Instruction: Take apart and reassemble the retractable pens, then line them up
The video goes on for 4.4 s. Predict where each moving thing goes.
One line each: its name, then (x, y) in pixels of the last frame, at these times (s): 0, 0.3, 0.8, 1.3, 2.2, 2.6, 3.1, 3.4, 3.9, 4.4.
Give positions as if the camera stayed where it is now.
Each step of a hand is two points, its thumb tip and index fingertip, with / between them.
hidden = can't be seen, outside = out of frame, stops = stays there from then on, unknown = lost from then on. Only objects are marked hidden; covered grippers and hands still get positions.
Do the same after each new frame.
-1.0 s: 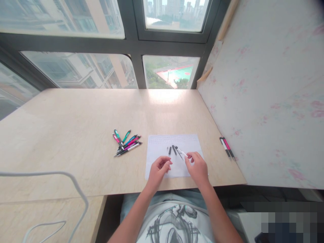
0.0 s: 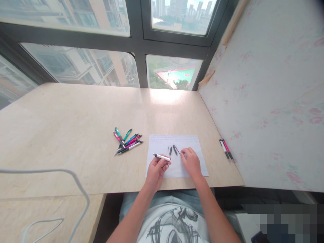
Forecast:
thin ink refill: (178, 151) (178, 151) (178, 151) (178, 151) (178, 151) (180, 152) (182, 155) (182, 158) (177, 156) (177, 158)
right hand: (183, 153)/(180, 154) (177, 159)/(176, 160) (177, 161)/(174, 160) (177, 162)/(174, 164) (185, 160)/(183, 159) (186, 158)/(186, 160) (192, 162)/(190, 161) (195, 163)/(192, 163) (186, 160)/(184, 163) (185, 160)/(188, 169)

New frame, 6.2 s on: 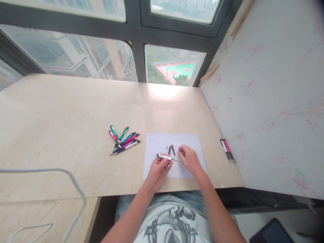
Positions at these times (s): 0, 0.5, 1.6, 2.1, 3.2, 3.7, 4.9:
black pen front tube: (173, 150) (173, 150) (173, 150) (174, 149) (182, 161) (178, 160) (180, 166)
right hand: (180, 153)/(179, 153) (189, 160)/(190, 159) (182, 161)/(182, 154) (178, 152)/(178, 152) (188, 163)/(186, 162) (184, 163)/(182, 162) (185, 162)/(183, 173)

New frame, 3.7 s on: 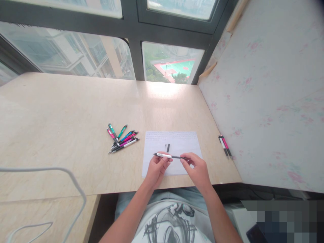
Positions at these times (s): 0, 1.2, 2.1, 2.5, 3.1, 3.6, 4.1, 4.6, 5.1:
black rubber grip sleeve: (168, 148) (168, 148) (168, 148) (168, 148) (168, 148) (168, 148) (168, 148) (169, 146) (176, 150)
right hand: (183, 160)/(180, 159) (183, 159)/(181, 170) (182, 161)/(182, 169) (180, 161)/(182, 169) (179, 163)/(179, 164) (179, 163)/(179, 165) (185, 154)/(181, 166) (170, 151)/(169, 146) (178, 152)/(179, 146)

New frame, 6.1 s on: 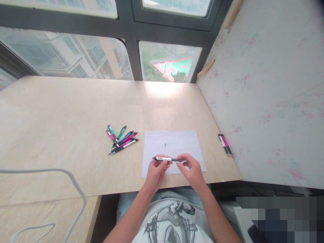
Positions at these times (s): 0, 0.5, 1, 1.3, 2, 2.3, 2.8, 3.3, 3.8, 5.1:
white pen barrel with black clicker: (164, 159) (163, 159) (163, 158) (163, 158) (163, 158) (163, 158) (164, 158) (164, 159) (165, 160) (193, 144)
black rubber grip sleeve: (177, 160) (176, 160) (176, 160) (176, 159) (176, 159) (176, 159) (176, 160) (176, 160) (178, 161) (184, 154)
silver pen tip cone: (165, 145) (166, 145) (185, 159) (189, 160) (183, 160) (183, 160) (183, 161) (183, 160) hidden (181, 158)
right hand: (178, 163)/(177, 161) (170, 148)/(166, 144) (186, 157)/(185, 155) (191, 161)/(189, 160) (184, 161)/(183, 160) (184, 161)/(182, 161) (182, 162)/(181, 160) (183, 160)/(182, 164) (184, 158)/(187, 170) (190, 149)/(199, 137)

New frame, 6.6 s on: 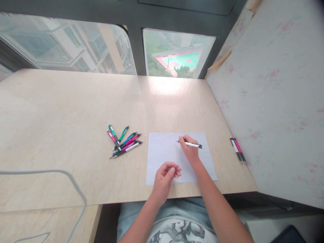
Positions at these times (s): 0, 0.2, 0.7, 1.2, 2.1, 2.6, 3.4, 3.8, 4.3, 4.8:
white pen barrel with black clicker: (193, 145) (192, 145) (192, 142) (192, 146) (190, 143) (189, 144) (200, 140) (201, 146) (203, 152) (202, 155)
right hand: (180, 138)/(181, 145) (179, 138)/(180, 145) (181, 137)/(180, 145) (179, 138)/(178, 143) (180, 138)/(180, 146) (180, 138)/(182, 147) (191, 133)/(185, 140) (194, 144)/(197, 137) (197, 152)/(204, 143) (198, 153)/(203, 144)

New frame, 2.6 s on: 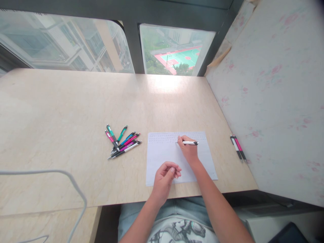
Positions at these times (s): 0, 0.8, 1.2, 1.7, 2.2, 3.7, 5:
white pen barrel with black clicker: (189, 143) (200, 139) (201, 145) (203, 152) (203, 154) (202, 157) (221, 148)
right hand: (180, 137)/(181, 146) (191, 132)/(185, 139) (194, 143)/(197, 136) (197, 151)/(204, 142) (198, 153)/(203, 143) (199, 156)/(203, 146) (227, 156)/(226, 152)

